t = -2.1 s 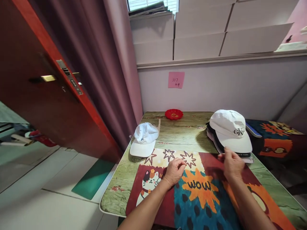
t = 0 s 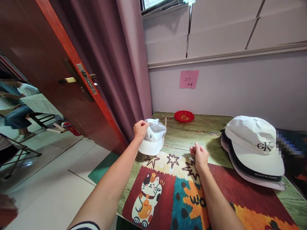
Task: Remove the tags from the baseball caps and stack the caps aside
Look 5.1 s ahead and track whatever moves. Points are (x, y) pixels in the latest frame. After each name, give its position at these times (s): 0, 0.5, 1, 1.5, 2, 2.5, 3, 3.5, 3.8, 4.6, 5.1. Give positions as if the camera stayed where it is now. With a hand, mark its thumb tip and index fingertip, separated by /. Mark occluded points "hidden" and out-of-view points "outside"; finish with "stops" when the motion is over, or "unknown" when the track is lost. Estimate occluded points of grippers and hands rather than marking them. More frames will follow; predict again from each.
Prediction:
white baseball cap with navy polo logo: (153, 136) (166, 137) (191, 158) (187, 161) (190, 142) (186, 156) (186, 158) (190, 158) (189, 159) (189, 155) (188, 156)
left hand: (149, 124)/(148, 126) (161, 118)/(158, 120) unknown
right hand: (195, 142)/(193, 148) (192, 139)/(180, 141) (211, 135)/(193, 132) (213, 134)/(196, 135) (210, 143)/(208, 139) (193, 152)/(195, 154) (188, 144)/(190, 147) (191, 140)/(194, 147) (189, 141)/(191, 147) (202, 139)/(200, 142) (193, 141)/(193, 145)

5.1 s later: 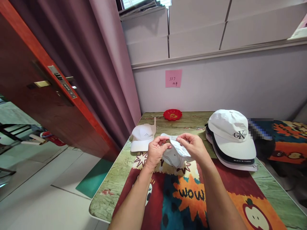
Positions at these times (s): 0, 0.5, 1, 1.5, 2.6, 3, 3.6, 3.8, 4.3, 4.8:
left hand: (172, 145)/(169, 140) (172, 145)/(169, 140) (172, 147)/(171, 141) (172, 146)/(171, 141) (173, 148)/(173, 142) stops
right hand: (177, 138)/(178, 142) (177, 140)/(177, 144) (176, 142)/(177, 147) (174, 141)/(176, 146) (177, 143)/(178, 147) (176, 145)/(177, 148) (179, 145)/(179, 148) (176, 145)/(177, 149) stops

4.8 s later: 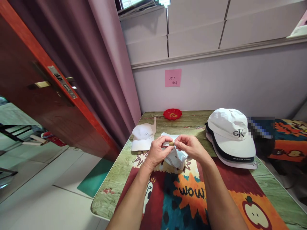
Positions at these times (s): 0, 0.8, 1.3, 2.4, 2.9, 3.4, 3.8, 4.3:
white baseball cap with navy polo logo: (175, 155) (175, 153) (173, 150) (173, 151) (160, 154) (162, 157) (167, 148) (159, 138)
left hand: (172, 147)/(173, 143) (175, 144)/(173, 147) (166, 143)/(166, 146) (161, 157)/(165, 151) (134, 126)/(156, 125) (134, 132)/(161, 128) (141, 132)/(163, 128) (141, 128)/(155, 123)
right hand: (175, 143)/(177, 148) (177, 143)/(180, 146) (181, 143)/(181, 148) (189, 158)/(184, 146) (180, 131)/(172, 133) (186, 132)/(169, 130) (182, 126)/(170, 124) (186, 146)/(176, 143)

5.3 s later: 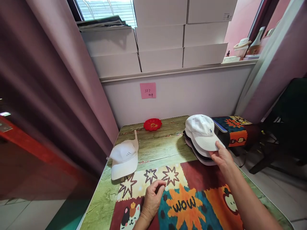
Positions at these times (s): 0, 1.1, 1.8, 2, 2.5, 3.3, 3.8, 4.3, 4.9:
white baseball cap with navy polo logo: (202, 132) (205, 138) stops
pale pinkish-beige baseball cap: (124, 158) (124, 158) (134, 167) (145, 175) (147, 162) (145, 197) (142, 203) (142, 196) (145, 199)
left hand: (165, 186)/(167, 186) (128, 180)/(127, 182) (139, 185)/(135, 175) (141, 200)/(143, 185) (133, 160)/(134, 157) (140, 170)/(139, 172) (144, 172)/(143, 167) (141, 171)/(141, 167) (144, 174)/(145, 169)
right hand: (215, 141)/(216, 138) (186, 173)/(186, 172) (158, 150)/(154, 157) (159, 147)/(157, 149) (164, 147)/(164, 140) (163, 160)/(165, 161) (144, 170)/(149, 172) (153, 160)/(151, 163) (151, 168)/(154, 174)

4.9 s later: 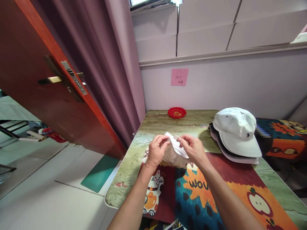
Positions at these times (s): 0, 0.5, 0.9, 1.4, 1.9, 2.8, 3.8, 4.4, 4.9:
left hand: (169, 142)/(170, 139) (164, 144)/(161, 143) (169, 142)/(167, 141) (174, 138)/(170, 136) (174, 133)/(169, 134) (172, 136)/(169, 136) stops
right hand: (177, 138)/(178, 145) (171, 142)/(171, 146) (174, 142)/(174, 146) (175, 136)/(174, 140) (179, 133)/(179, 137) (173, 138)/(176, 144) (176, 139)/(178, 143) stops

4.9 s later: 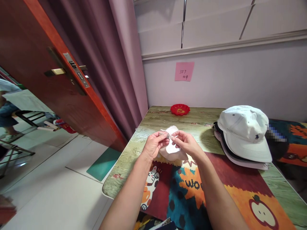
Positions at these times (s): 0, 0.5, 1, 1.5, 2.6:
left hand: (168, 135)/(166, 135) (169, 136)/(167, 136) (172, 136)/(169, 136) (177, 131)/(175, 136) (176, 140)/(173, 142)
right hand: (171, 138)/(173, 141) (171, 138)/(174, 143) (173, 136)/(174, 140) (176, 136)/(179, 141) (177, 138)/(180, 143)

